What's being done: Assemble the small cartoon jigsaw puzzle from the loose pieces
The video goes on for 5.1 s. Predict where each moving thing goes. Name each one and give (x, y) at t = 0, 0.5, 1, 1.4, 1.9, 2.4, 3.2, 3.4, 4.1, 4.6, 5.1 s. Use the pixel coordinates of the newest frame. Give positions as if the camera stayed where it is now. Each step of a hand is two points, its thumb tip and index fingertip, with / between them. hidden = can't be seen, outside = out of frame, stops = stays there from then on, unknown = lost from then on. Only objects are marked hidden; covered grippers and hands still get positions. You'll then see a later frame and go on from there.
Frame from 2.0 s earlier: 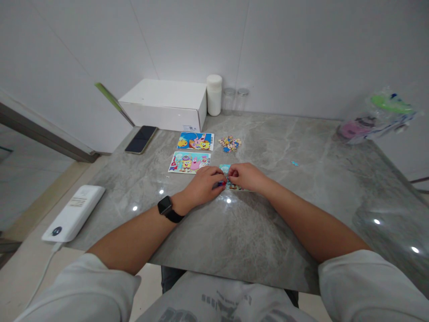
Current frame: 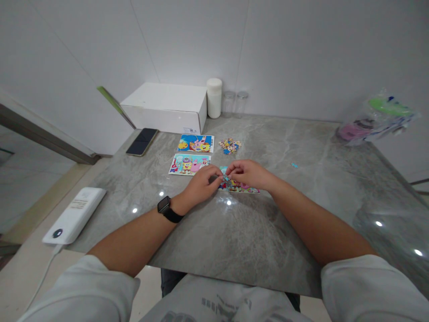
turquoise jigsaw piece: (294, 165) (294, 165) (289, 164) (286, 164) (245, 168) (237, 173) (230, 176) (230, 176) (229, 177) stops
left hand: (223, 178)/(223, 180) (220, 175)/(219, 182) (213, 187)/(209, 190) (218, 184)/(216, 184) (222, 188)/(226, 185) (222, 190)/(227, 188) (223, 194)/(227, 193) stops
right hand: (230, 178)/(228, 177) (285, 153)/(285, 153) unknown

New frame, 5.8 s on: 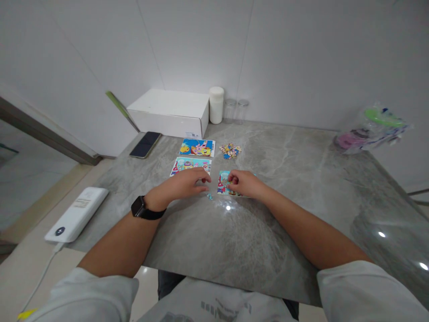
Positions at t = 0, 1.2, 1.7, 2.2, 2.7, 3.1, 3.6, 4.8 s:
turquoise patterned jigsaw piece: (210, 196) (219, 181) (222, 178) (228, 175) (226, 175) stops
left hand: (207, 187)/(210, 183) (220, 185)/(217, 183) (222, 184)/(218, 181) (219, 181)/(218, 177) (219, 189)/(222, 187) stops
right hand: (229, 187)/(229, 183) (232, 182)/(228, 182) (224, 178)/(227, 181) (226, 175)/(230, 178) (227, 176)/(228, 177) (225, 179)/(225, 180) (225, 178)/(226, 180) (227, 175)/(228, 175)

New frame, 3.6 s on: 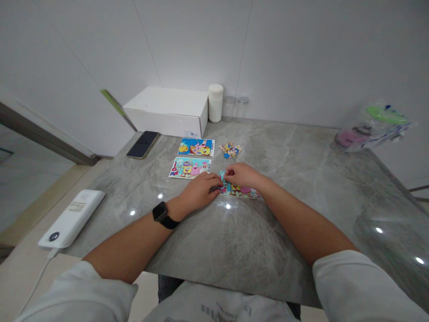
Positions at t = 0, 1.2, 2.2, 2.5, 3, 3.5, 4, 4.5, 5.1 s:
assembled cartoon jigsaw puzzle: (239, 186) (239, 186) (239, 186) (240, 184) (239, 184) (245, 184) (271, 184) (298, 181) (306, 172)
left hand: (221, 192)/(225, 189) (221, 191)/(226, 188) (224, 194)/(230, 181) (220, 194)/(224, 178) (219, 195)/(223, 182) (226, 194)/(231, 182) (253, 194)/(257, 182) (280, 189)/(283, 178) (291, 180)/(292, 169)
right hand: (226, 178)/(226, 180) (228, 175)/(228, 175) (269, 173)/(266, 168) (256, 199)/(251, 182) (256, 198)/(251, 182) (262, 199)/(257, 182) (287, 199)/(283, 185) (312, 195)/(307, 181) (317, 184)/(314, 169)

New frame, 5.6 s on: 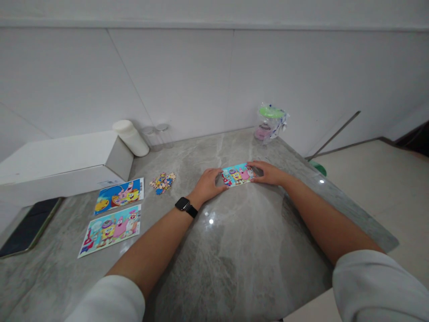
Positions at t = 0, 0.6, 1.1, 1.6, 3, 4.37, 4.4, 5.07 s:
turquoise cartoon picture card: (111, 230) (111, 230) (111, 230) (113, 229) (106, 229) (111, 201) stops
dark blue cartoon picture card: (119, 196) (119, 196) (119, 196) (119, 196) (120, 195) (99, 243) (101, 242) (121, 223)
left hand: (228, 188)/(225, 172) (227, 186)/(224, 172) (174, 215)/(175, 199) (109, 249)/(111, 233) (107, 241)/(115, 232) (39, 235)/(49, 223) (53, 241)/(60, 225) (115, 244)/(121, 221)
right hand: (251, 181)/(246, 166) (250, 171)/(248, 161) (218, 175)/(214, 163) (139, 211)/(138, 203) (126, 203)/(124, 200) (91, 246)/(93, 242) (96, 237)/(97, 234) (145, 196)/(143, 197)

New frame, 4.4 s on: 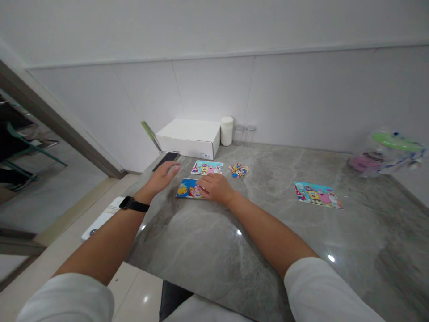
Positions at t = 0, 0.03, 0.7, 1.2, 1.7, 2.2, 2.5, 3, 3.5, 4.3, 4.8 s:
dark blue cartoon picture card: (195, 189) (196, 189) (204, 185) (203, 185) (199, 184) stops
pile of loose jigsaw pieces: (239, 170) (239, 170) (243, 169) (243, 170) (242, 170) (257, 178) (254, 176) (248, 178) stops
left hand: (178, 168)/(179, 164) (181, 175)/(183, 168) (202, 195)/(208, 182) (203, 190)/(207, 178) (248, 177)/(244, 160) (262, 186)/(263, 179) (254, 180)/(254, 170) (242, 184)/(242, 168) (210, 194)/(208, 179) (241, 199)/(243, 190) (240, 198)/(243, 196)
right hand: (199, 187)/(198, 186) (202, 183)/(200, 182) (225, 174)/(222, 174) (230, 165)/(226, 162) (266, 159)/(260, 157) (268, 175)/(264, 172) (266, 177)/(262, 174) (251, 184)/(253, 171) (249, 185)/(251, 171) (255, 184)/(250, 176) (249, 190)/(246, 188)

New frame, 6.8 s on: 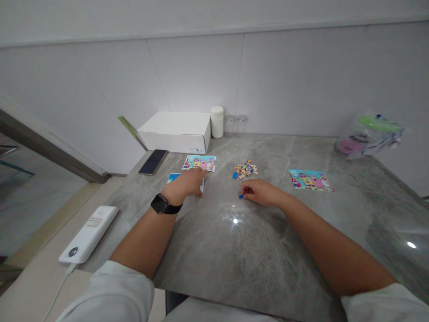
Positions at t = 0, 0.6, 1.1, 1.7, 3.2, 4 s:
dark blue jigsaw piece: (241, 196) (239, 188) (241, 179) (239, 179) (239, 183) (262, 185)
left hand: (199, 195)/(208, 176) (199, 194)/(210, 175) (239, 178)/(237, 183) (236, 178)/(233, 184) (238, 184)/(235, 189) (240, 193)/(240, 195)
right hand: (245, 197)/(243, 197) (242, 190)/(241, 189) (241, 182)/(243, 177) (239, 179)/(240, 177) (239, 184)/(238, 180) (264, 184)/(262, 185)

